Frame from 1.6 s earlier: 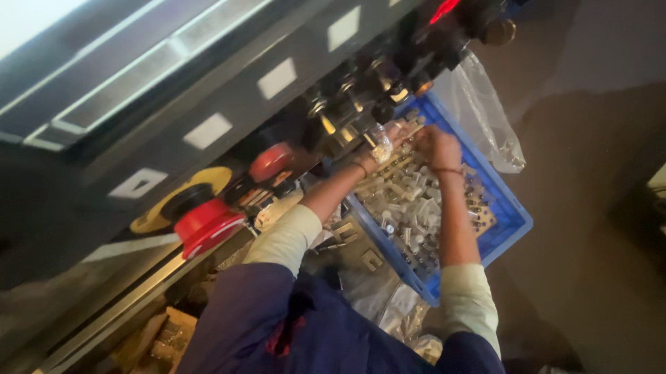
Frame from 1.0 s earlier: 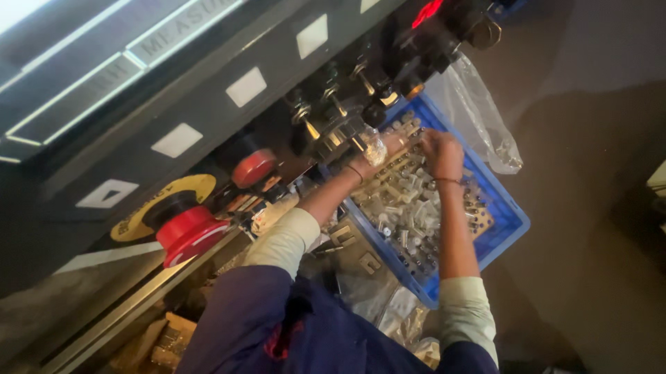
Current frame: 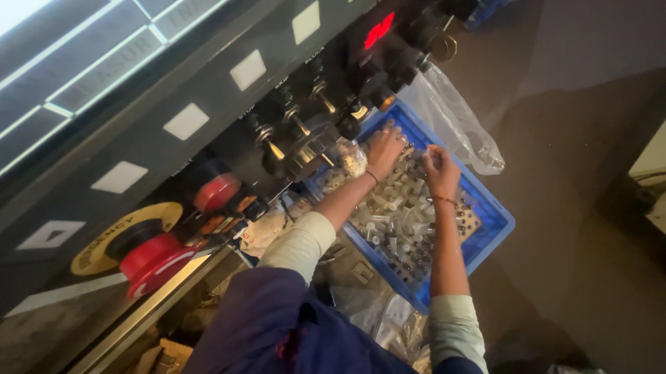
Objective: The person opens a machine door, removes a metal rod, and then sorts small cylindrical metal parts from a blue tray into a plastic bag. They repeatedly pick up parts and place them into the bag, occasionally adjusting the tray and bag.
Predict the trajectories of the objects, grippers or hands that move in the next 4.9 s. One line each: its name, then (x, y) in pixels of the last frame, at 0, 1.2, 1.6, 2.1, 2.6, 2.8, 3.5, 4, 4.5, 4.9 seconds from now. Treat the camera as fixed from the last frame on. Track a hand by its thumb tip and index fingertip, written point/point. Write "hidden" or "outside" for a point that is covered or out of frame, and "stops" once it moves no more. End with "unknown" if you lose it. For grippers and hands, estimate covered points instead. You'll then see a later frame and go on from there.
left hand: (396, 144)/(397, 141) (381, 141)/(388, 128) (393, 135)/(392, 128) (390, 144)/(382, 147) (384, 154)/(386, 143) (393, 177)/(395, 167) (401, 153)/(401, 142) (398, 150)/(407, 143) (407, 169)/(411, 154) (390, 146)/(391, 134)
right hand: (425, 154)/(431, 148) (399, 140)/(400, 136) (403, 168)/(402, 154) (415, 141)/(418, 132) (405, 145)/(401, 138) (408, 167)/(409, 159) (415, 147)/(422, 145) (411, 170)/(413, 165) (424, 163)/(424, 156) (415, 168)/(419, 161)

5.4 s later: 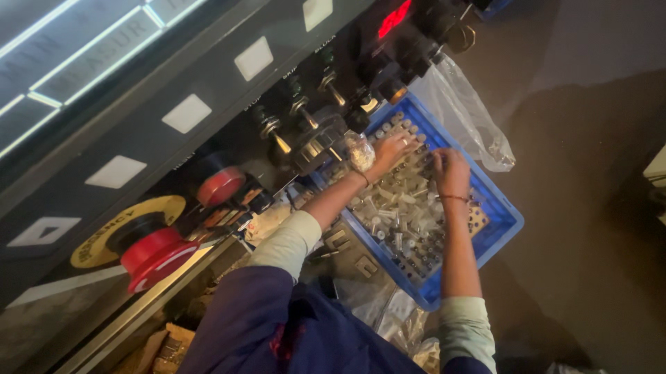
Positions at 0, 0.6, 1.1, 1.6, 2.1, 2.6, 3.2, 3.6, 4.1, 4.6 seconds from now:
left hand: (408, 137)/(416, 139) (397, 162)/(409, 149) (382, 162)/(380, 162) (398, 158)/(403, 151) (380, 152)/(386, 147) (383, 164)/(390, 158) (364, 174)/(363, 172) (350, 185)/(348, 178) (358, 173)/(360, 169) (361, 172)/(359, 168)
right hand: (435, 155)/(438, 153) (418, 170)/(424, 162) (415, 173)/(422, 170) (406, 149)/(411, 146) (398, 153)/(400, 152) (404, 175)/(410, 163) (386, 170)/(391, 168) (386, 165)/(391, 163) (384, 163)/(385, 159) (375, 181)/(372, 174)

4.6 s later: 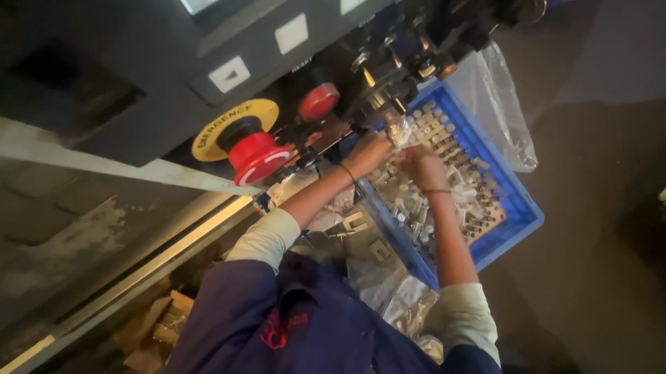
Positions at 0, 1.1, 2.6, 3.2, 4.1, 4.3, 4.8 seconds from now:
handful of small metal cylinders: hidden hidden hidden hidden (379, 148) (384, 154) (425, 136)
left hand: (393, 151)/(391, 146) (396, 151)/(395, 139) (390, 156)/(391, 154) (396, 162)/(392, 156) (384, 136)/(388, 137) (386, 141)/(393, 143) (434, 146)/(433, 135)
right hand: (406, 162)/(403, 154) (406, 177)/(408, 168) (386, 182)/(397, 166) (387, 195)/(394, 175) (396, 165)/(400, 164) (413, 186)/(415, 172) (466, 144)/(473, 136)

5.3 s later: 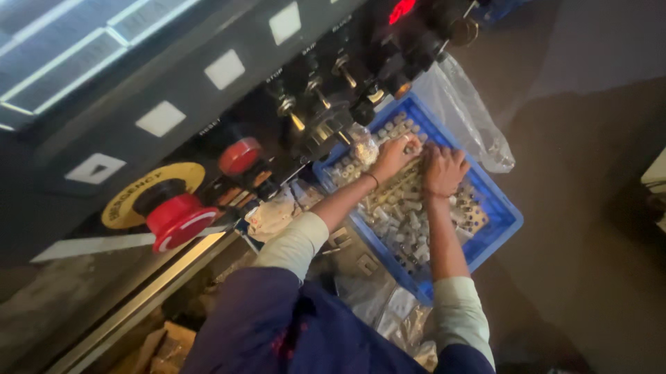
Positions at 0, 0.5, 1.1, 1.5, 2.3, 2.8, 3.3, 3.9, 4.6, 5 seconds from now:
left hand: (418, 152)/(417, 145) (420, 147)/(420, 139) (425, 138)/(421, 134) (420, 141)/(417, 136) (423, 143)/(419, 138) stops
right hand: (427, 149)/(431, 143) (425, 152)/(435, 148) (429, 151)/(434, 149) (425, 152)/(429, 147) (425, 146)/(431, 145) (432, 151)/(436, 150) (437, 155)/(435, 152) (435, 155)/(436, 151) (438, 154)/(440, 151) (424, 157)/(427, 156)

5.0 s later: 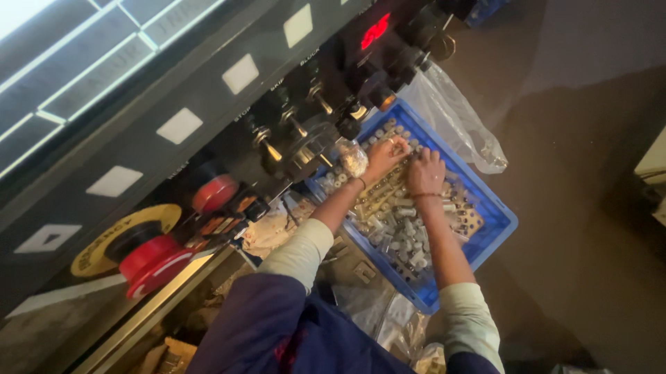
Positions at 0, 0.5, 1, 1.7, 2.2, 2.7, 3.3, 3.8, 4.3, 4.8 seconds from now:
left hand: (407, 153)/(404, 147) (411, 150)/(406, 145) (412, 148)/(413, 140) (412, 155)/(410, 145) (385, 159)/(386, 148) (385, 152)/(385, 148) (382, 172)/(384, 167) (374, 182)/(386, 176) (379, 177)/(381, 165) (376, 177)/(377, 170)
right hand: (411, 164)/(415, 162) (428, 167)/(434, 156) (428, 174)/(437, 160) (433, 168)/(435, 162) (407, 155)/(413, 154) (399, 173)/(405, 167) (398, 174)/(401, 170) (400, 180)/(399, 174) (389, 177)/(394, 172) (385, 187)/(386, 183)

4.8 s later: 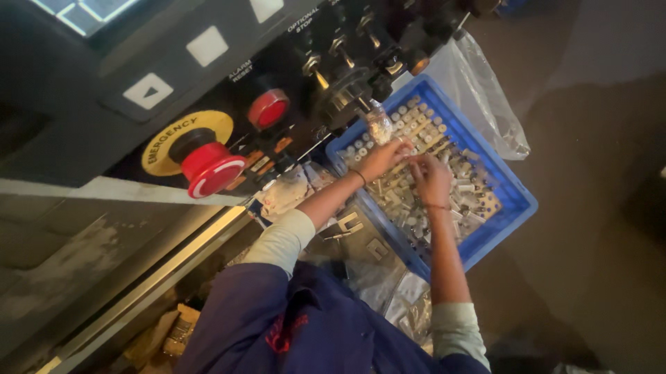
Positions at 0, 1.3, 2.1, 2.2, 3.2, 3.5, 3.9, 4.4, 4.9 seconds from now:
crumpled stained cloth rag: (284, 195) (284, 195) (284, 195) (284, 195) (284, 195) (284, 195) (284, 195) (336, 219) (312, 258)
left hand: (405, 154)/(407, 147) (385, 168)/(394, 166) (388, 177)/(400, 173) (390, 173)/(395, 170) (381, 219)/(388, 206) (355, 232)/(360, 223) (349, 220)/(353, 214) (327, 253)/(337, 244) (298, 289)/(301, 286)
right hand: (414, 165)/(416, 160) (387, 176)/(391, 174) (413, 183)/(415, 171) (411, 171)/(414, 164) (398, 186)/(399, 181) (386, 195)/(387, 191) (387, 206)/(386, 199) (362, 251)/(365, 244) (365, 259)/(362, 249)

